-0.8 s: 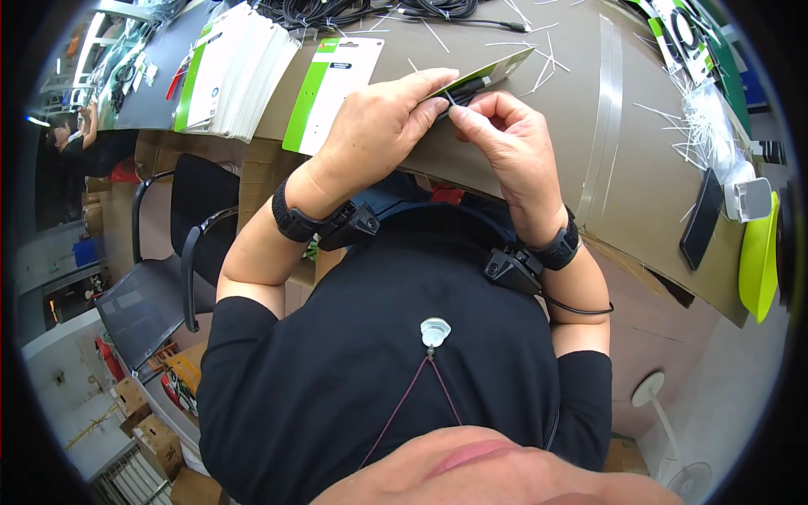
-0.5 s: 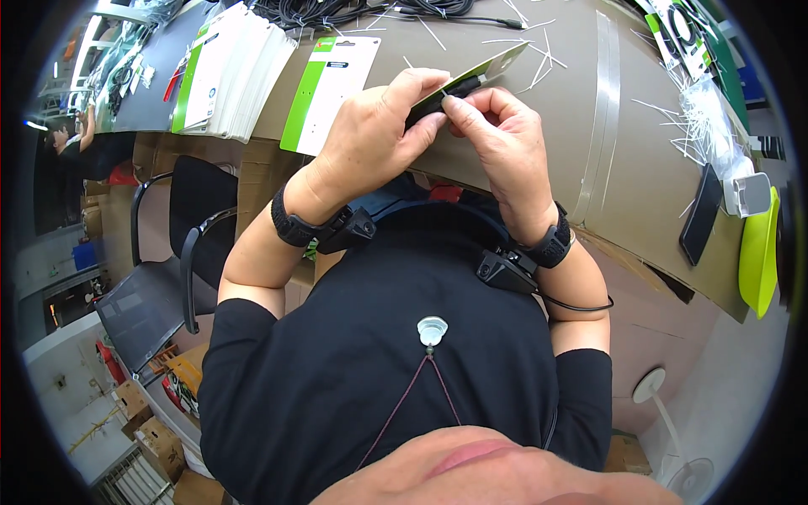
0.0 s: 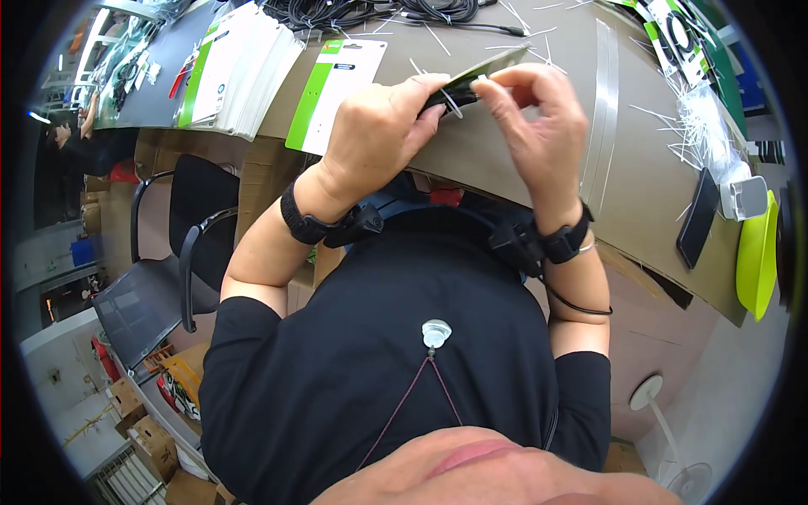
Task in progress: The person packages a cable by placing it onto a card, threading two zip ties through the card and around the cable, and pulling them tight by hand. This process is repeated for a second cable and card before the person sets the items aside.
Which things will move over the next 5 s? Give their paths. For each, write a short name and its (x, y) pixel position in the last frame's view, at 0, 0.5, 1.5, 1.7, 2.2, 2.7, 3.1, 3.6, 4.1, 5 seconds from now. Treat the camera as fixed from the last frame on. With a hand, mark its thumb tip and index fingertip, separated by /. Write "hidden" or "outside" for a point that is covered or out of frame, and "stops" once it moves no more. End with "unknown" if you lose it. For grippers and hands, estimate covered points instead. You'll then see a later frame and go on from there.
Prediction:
green and white card with coiled black cable: (465, 81) (459, 101) (403, 101) (394, 98) (385, 95) (385, 87) (416, 73) (424, 71) (384, 62) (356, 77)
bunch of white zip ties: (694, 122) (694, 122) (694, 122) (694, 122) (694, 122) (694, 122) (694, 122) (698, 107) (653, 72) (606, 32)
left hand: (439, 110)/(448, 78) (441, 136)/(463, 112) (389, 101)/(386, 73) (378, 93)/(379, 72) (372, 89)/(372, 66) (364, 86)/(361, 62) (382, 81)/(400, 62) (383, 77)/(405, 58) (345, 73)/(368, 58) (315, 95)/(341, 74)
right hand: (486, 84)/(494, 82) (453, 90)/(457, 78) (421, 90)/(429, 77) (411, 96)/(416, 88) (378, 123)/(388, 89) (414, 90)/(433, 45) (698, 105)/(701, 106) (688, 111)/(700, 120) (632, 98)/(641, 94) (615, 50)/(609, 35)

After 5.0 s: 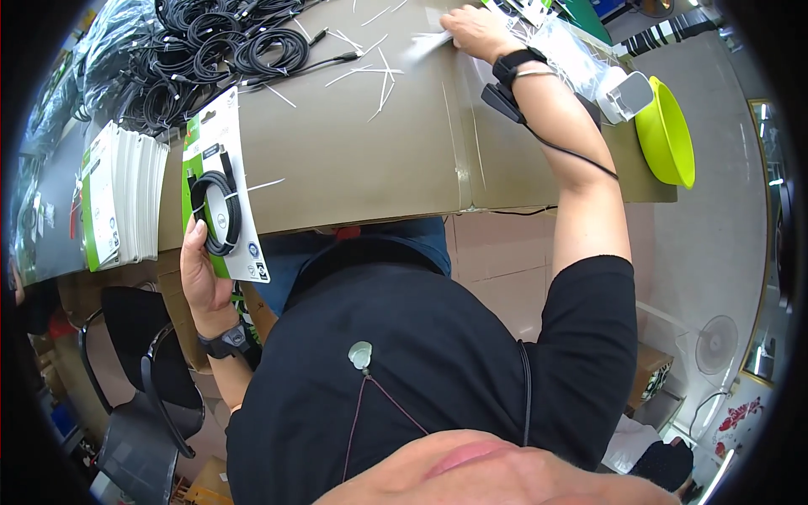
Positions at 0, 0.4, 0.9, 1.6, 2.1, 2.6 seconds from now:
green and white card with coiled black cable: (221, 192) (222, 185) (228, 204) (224, 183) (201, 211) (202, 213)
bunch of white zip ties: (431, 43) (291, 138) stops
single white zip tie: hidden hidden hidden (316, 84) (251, 211) (243, 201)
left hand: (195, 226)/(207, 194) (193, 219)/(206, 187) (193, 234)/(206, 197) (197, 204)/(224, 176) (194, 216)/(226, 197) (196, 216)/(223, 197)
right hand: (455, 36)/(446, 23) (448, 51)/(457, 46) (415, 8)/(415, 7) (339, 87)/(329, 82) (276, 186)/(267, 178) (265, 190)/(258, 180)

